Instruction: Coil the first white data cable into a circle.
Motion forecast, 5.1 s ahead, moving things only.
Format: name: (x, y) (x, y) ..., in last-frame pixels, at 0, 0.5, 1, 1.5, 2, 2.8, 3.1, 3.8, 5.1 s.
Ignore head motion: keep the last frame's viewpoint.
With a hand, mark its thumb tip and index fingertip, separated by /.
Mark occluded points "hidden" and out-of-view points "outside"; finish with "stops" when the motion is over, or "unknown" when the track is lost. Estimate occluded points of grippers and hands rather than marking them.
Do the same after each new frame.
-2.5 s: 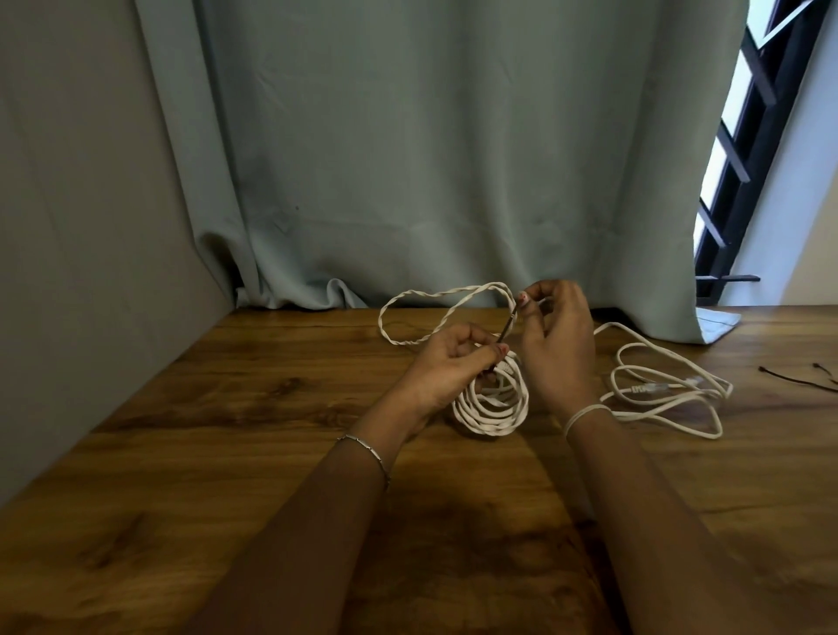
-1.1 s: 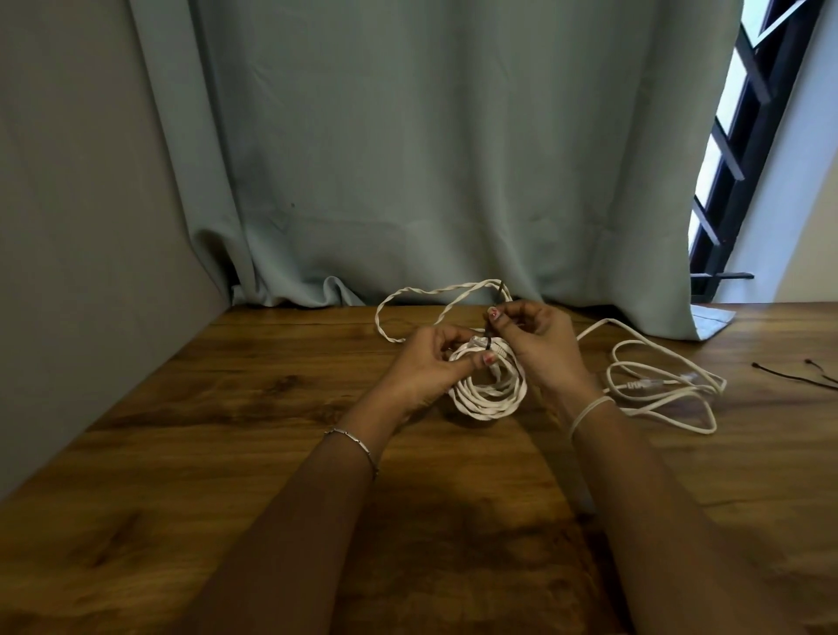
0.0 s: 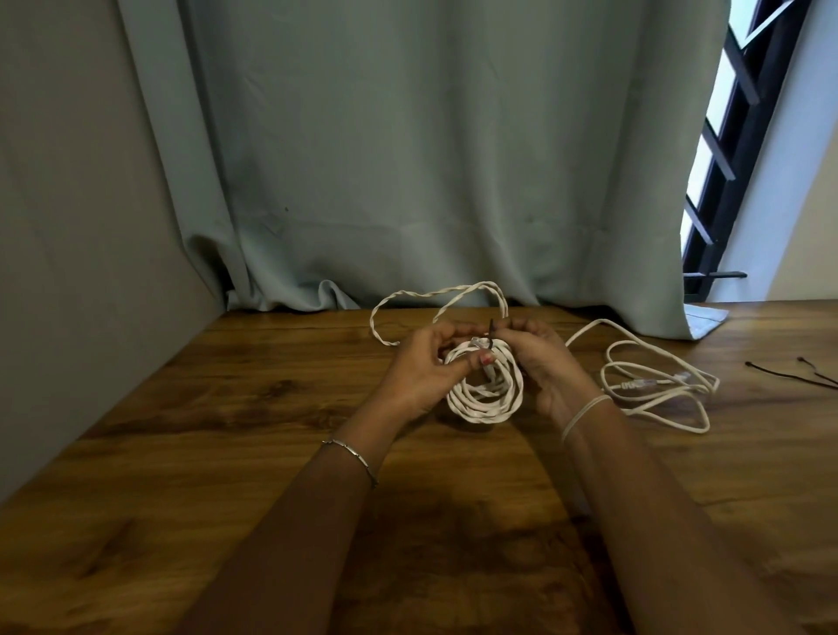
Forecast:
coiled white twisted data cable: (484, 381) (471, 367) (458, 360) (452, 375) (446, 369) (460, 363) (460, 360) (455, 359) (451, 364)
black zip tie: (491, 338) (470, 342) (453, 350) (457, 359) (447, 342) (465, 328) (465, 322) (458, 320) (458, 327)
left hand: (492, 356)/(488, 327) (475, 338)/(471, 321) (456, 330)/(453, 326) (462, 341)/(458, 339) (451, 336)/(451, 341) (463, 330)/(458, 324) (461, 330)/(458, 313) (456, 330)/(450, 309) (452, 329)/(455, 318)
right hand: (481, 339)/(492, 326) (474, 316)/(462, 335) (460, 357)/(468, 331) (463, 362)/(469, 325) (452, 351)/(453, 342) (469, 319)/(471, 317) (468, 320)/(474, 312) (464, 321)/(464, 313) (459, 332)/(466, 318)

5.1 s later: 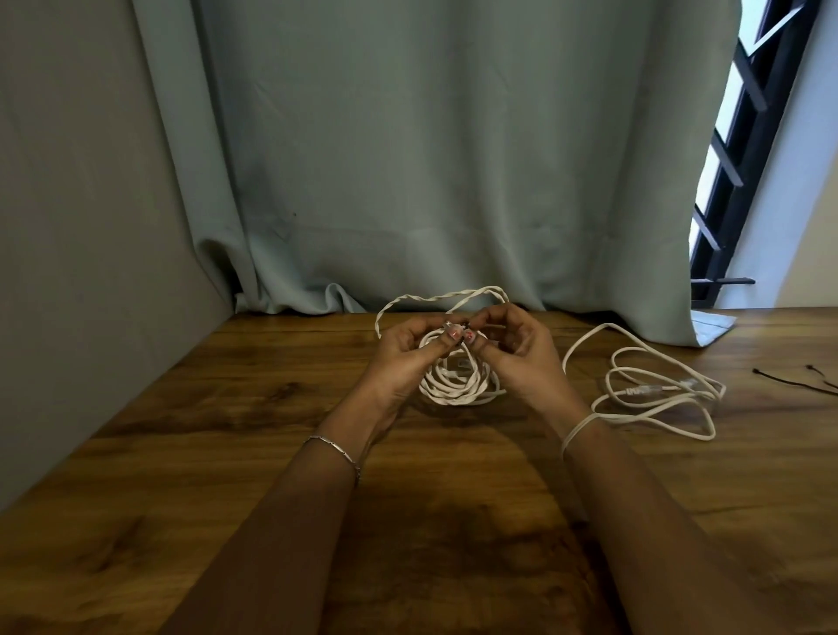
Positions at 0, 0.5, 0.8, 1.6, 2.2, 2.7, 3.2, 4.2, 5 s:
black zip tie: (462, 331) (460, 321) (461, 321) (458, 328) (466, 333) (460, 335) (458, 336) (460, 339) (457, 349)
left hand: (457, 334)/(460, 323) (457, 333)/(453, 317) (457, 334)/(451, 315) (454, 320)/(455, 319) (463, 339)/(461, 325) (456, 333)/(455, 326) (454, 335)/(453, 326) (459, 339)/(460, 325) (455, 345)/(455, 340)
right hand: (464, 336)/(471, 323) (471, 330)/(468, 322) (466, 330)/(466, 319) (476, 320)/(475, 317) (471, 330)/(474, 322) (472, 333)/(466, 322) (464, 340)/(460, 325) (465, 340)/(467, 331) (457, 347)/(454, 332)

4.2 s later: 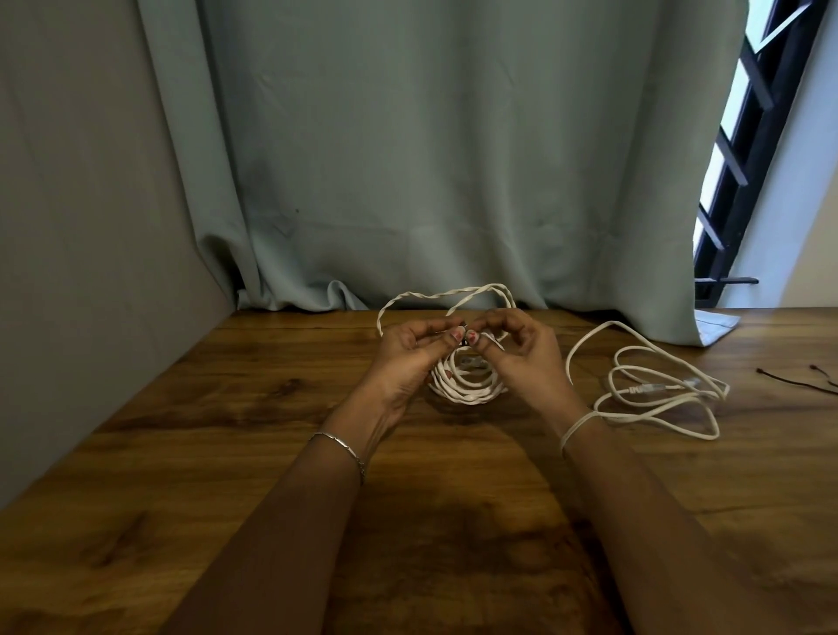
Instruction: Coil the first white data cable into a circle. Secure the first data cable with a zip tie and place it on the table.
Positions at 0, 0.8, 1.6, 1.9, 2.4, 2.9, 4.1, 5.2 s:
coiled white twisted data cable: (466, 371) (460, 376) (460, 370) (472, 358) (745, 352) outside outside outside
black zip tie: (463, 336) (460, 346) (463, 341) (482, 331) (760, 337) outside hidden hidden
smooth white data cable: (651, 382) (651, 382) (651, 382) (651, 382) (651, 382) (651, 382) (622, 385) (576, 368)
left hand: (463, 336)/(463, 323) (458, 342)/(458, 337) (447, 342)/(451, 330) (459, 343)/(455, 319) (596, 355)/(599, 344) (582, 355)/(592, 347) (520, 345)/(520, 334) (507, 308)/(520, 311)
right hand: (468, 338)/(471, 328) (460, 345)/(457, 329) (465, 340)/(470, 328) (485, 332)/(493, 321) (764, 338)/(783, 333) outside (607, 318)/(610, 340) (612, 365)/(630, 316)

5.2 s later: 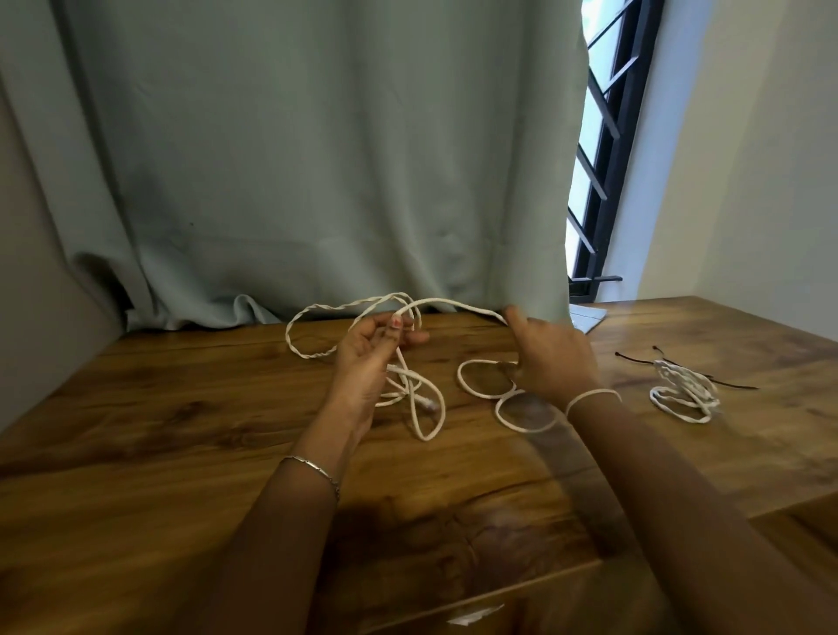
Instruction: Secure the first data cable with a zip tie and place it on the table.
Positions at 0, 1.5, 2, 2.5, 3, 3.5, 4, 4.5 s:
smooth white data cable: (465, 367) (423, 351) (412, 397) (422, 399) (453, 388) (435, 384) (447, 381) (424, 379)
left hand: (400, 318)/(412, 320) (360, 304)/(376, 333) (374, 325)/(391, 341) (370, 323)/(397, 333) (417, 333)/(435, 347) (402, 332)/(418, 361) (419, 346)/(393, 376) (367, 316)/(370, 341)
right hand: (497, 360)/(508, 317) (442, 351)/(436, 343) (419, 438)/(406, 403) (446, 404)/(438, 384) (450, 304)/(439, 308) (400, 326)/(408, 327) (405, 347)/(438, 359) (402, 397)/(399, 391)

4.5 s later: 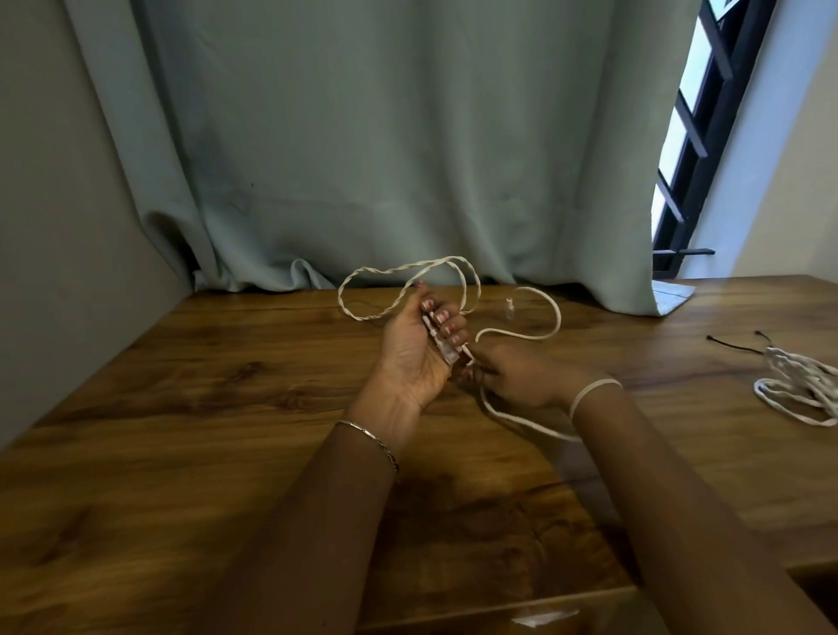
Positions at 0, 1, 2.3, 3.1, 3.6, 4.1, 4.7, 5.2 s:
smooth white data cable: (487, 354) (495, 375) (485, 361) (491, 392) (499, 382) (526, 395) (460, 357) (466, 353)
left hand: (428, 281)/(432, 308) (462, 303)/(490, 328) (444, 267)/(466, 281) (475, 299)/(491, 312) (493, 315)/(503, 352) (551, 331)/(546, 375) (409, 265)/(439, 272) (420, 263)/(450, 277)
right hand: (461, 371)/(457, 365) (476, 402)/(477, 386) (507, 376)/(493, 353) (507, 363)/(494, 360) (543, 302)/(531, 295) (521, 315)/(537, 320) (497, 383)/(488, 360) (467, 378)/(459, 364)

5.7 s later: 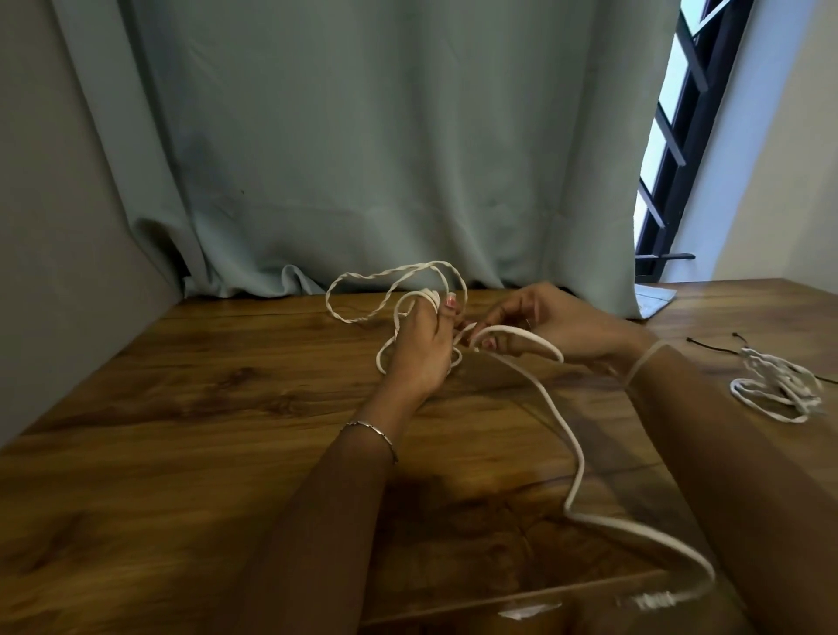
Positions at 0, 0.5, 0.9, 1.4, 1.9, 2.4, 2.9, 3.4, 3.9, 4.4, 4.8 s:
smooth white data cable: (465, 338) (463, 349) (476, 347) (447, 326) (432, 330) (426, 321) (449, 322) (455, 345) (449, 343) (450, 347) (454, 337)
left hand: (451, 290)/(454, 315) (464, 308)/(480, 342) (492, 302)/(493, 349) (417, 271)/(426, 293) (394, 265)/(408, 276) (413, 275)/(437, 283) (456, 313)/(474, 332) (465, 309)/(483, 360) (466, 326)/(467, 358) (462, 329)/(455, 360) (454, 311)/(452, 338)
right hand: (480, 347)/(470, 339) (488, 291)/(480, 294) (494, 282)/(490, 284) (460, 327)/(460, 322) (466, 379)/(444, 361) (438, 362)/(455, 362) (458, 308)/(487, 336) (472, 292)/(492, 300) (494, 322)/(455, 307) (482, 334)/(473, 345) (495, 307)/(465, 312)

